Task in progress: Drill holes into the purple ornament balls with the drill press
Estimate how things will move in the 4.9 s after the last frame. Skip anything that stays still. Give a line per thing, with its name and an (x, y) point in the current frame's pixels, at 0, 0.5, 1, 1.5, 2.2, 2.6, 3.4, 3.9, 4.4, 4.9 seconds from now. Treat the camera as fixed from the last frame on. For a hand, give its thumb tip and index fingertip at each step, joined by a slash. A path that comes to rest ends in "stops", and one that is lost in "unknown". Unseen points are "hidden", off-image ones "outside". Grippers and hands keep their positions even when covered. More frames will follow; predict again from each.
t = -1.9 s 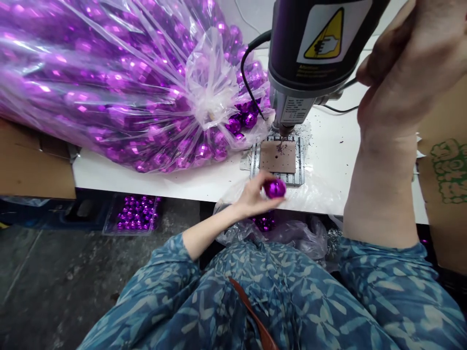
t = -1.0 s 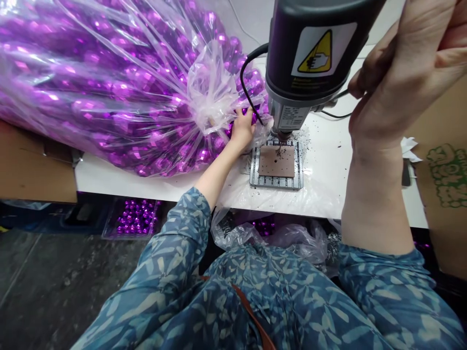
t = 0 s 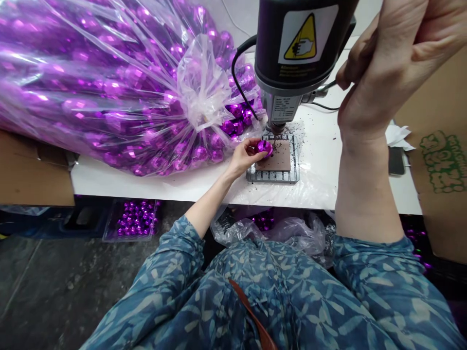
purple ornament ball: (265, 149) (272, 150) (274, 151) (274, 151) (273, 150) (276, 225) hidden hidden hidden hidden
purple ornament ball: hidden hidden hidden hidden hidden hidden (244, 127) (256, 146) (257, 149) (269, 149)
metal drill press lever: (333, 84) (334, 84) (329, 94) (326, 101) (330, 91) (333, 83) (332, 85) stops
left hand: (268, 154)/(261, 141) (276, 158)/(270, 142) (279, 160)/(271, 144) (280, 159)/(271, 144) (279, 157)/(269, 144) (279, 237)/(282, 219) (244, 127)/(242, 118) (247, 138)/(257, 141) (263, 152)/(254, 141) (274, 157)/(267, 142)
right hand: outside/(392, 32) outside/(385, 30) (394, 31)/(368, 93) (347, 102)/(344, 124) (400, 38)/(366, 86) outside/(393, 36) outside/(389, 41) outside/(388, 39) outside/(391, 40) outside/(380, 43)

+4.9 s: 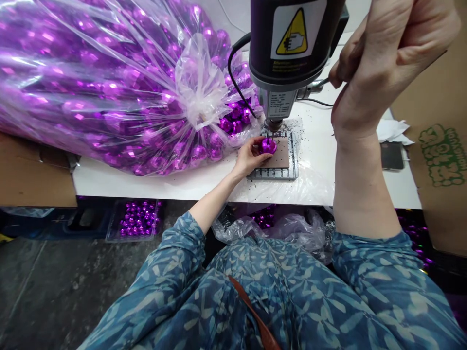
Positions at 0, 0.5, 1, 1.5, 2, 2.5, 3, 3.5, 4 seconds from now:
purple ornament ball: (268, 147) (273, 148) (273, 148) (273, 148) (278, 199) hidden hidden hidden hidden
purple ornament ball: hidden hidden hidden hidden hidden hidden (249, 133) (265, 143) (269, 147)
metal drill press lever: (326, 81) (324, 86) (323, 94) (321, 101) (327, 77) (327, 76) (327, 78) (328, 79) hidden
left hand: (273, 155)/(266, 139) (275, 158)/(270, 141) (276, 159)/(270, 142) (276, 158)/(269, 142) (284, 210)/(279, 190) (238, 124)/(236, 119) (243, 125)/(248, 123) (269, 149)/(261, 136) (274, 155)/(266, 141)
right hand: outside/(372, 36) (388, 5)/(369, 71) (347, 89)/(334, 117) (333, 110)/(330, 128) outside/(382, 19) outside/(387, 28) outside/(386, 29) outside/(381, 26) unknown

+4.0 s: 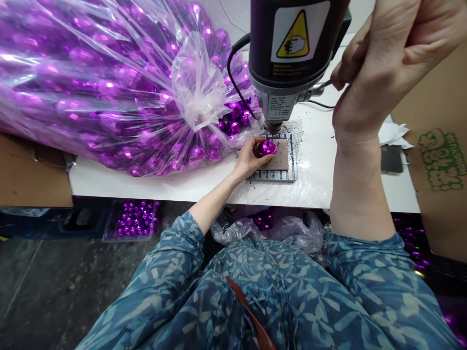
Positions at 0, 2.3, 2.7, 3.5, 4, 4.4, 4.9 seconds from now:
purple ornament ball: hidden hidden (236, 119) (262, 146) (270, 149) stops
metal drill press lever: hidden (330, 77) (330, 77) (329, 80) (329, 80) (324, 90) (323, 96)
left hand: (273, 157)/(265, 143) (243, 131)/(243, 125) (241, 121)/(240, 112) (266, 153)/(258, 138) (274, 159)/(268, 142) (277, 159)/(269, 141) (278, 160)/(270, 142)

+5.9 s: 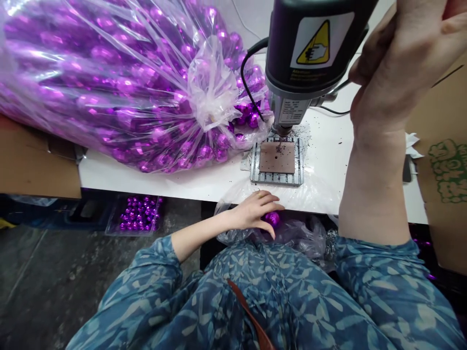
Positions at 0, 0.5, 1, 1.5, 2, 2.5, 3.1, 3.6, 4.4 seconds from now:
purple ornament ball: hidden hidden (255, 143) (263, 154) (266, 146) (275, 150) (278, 153) stops
metal drill press lever: (345, 84) (344, 84) (345, 85) (345, 88) (343, 89) (345, 90) (342, 95) (335, 102) (335, 105)
left hand: (279, 226)/(281, 204) (259, 123)/(259, 115) (253, 135)/(253, 130) (256, 141)/(262, 146) (268, 147)/(261, 137) (280, 157)/(272, 142) (285, 162)/(277, 145) stops
right hand: outside/(409, 23) outside/(421, 27) outside/(409, 33) outside/(413, 37) outside/(418, 36) outside/(401, 43) (423, 9)/(378, 79) (374, 86)/(364, 118) (357, 107)/(352, 129)

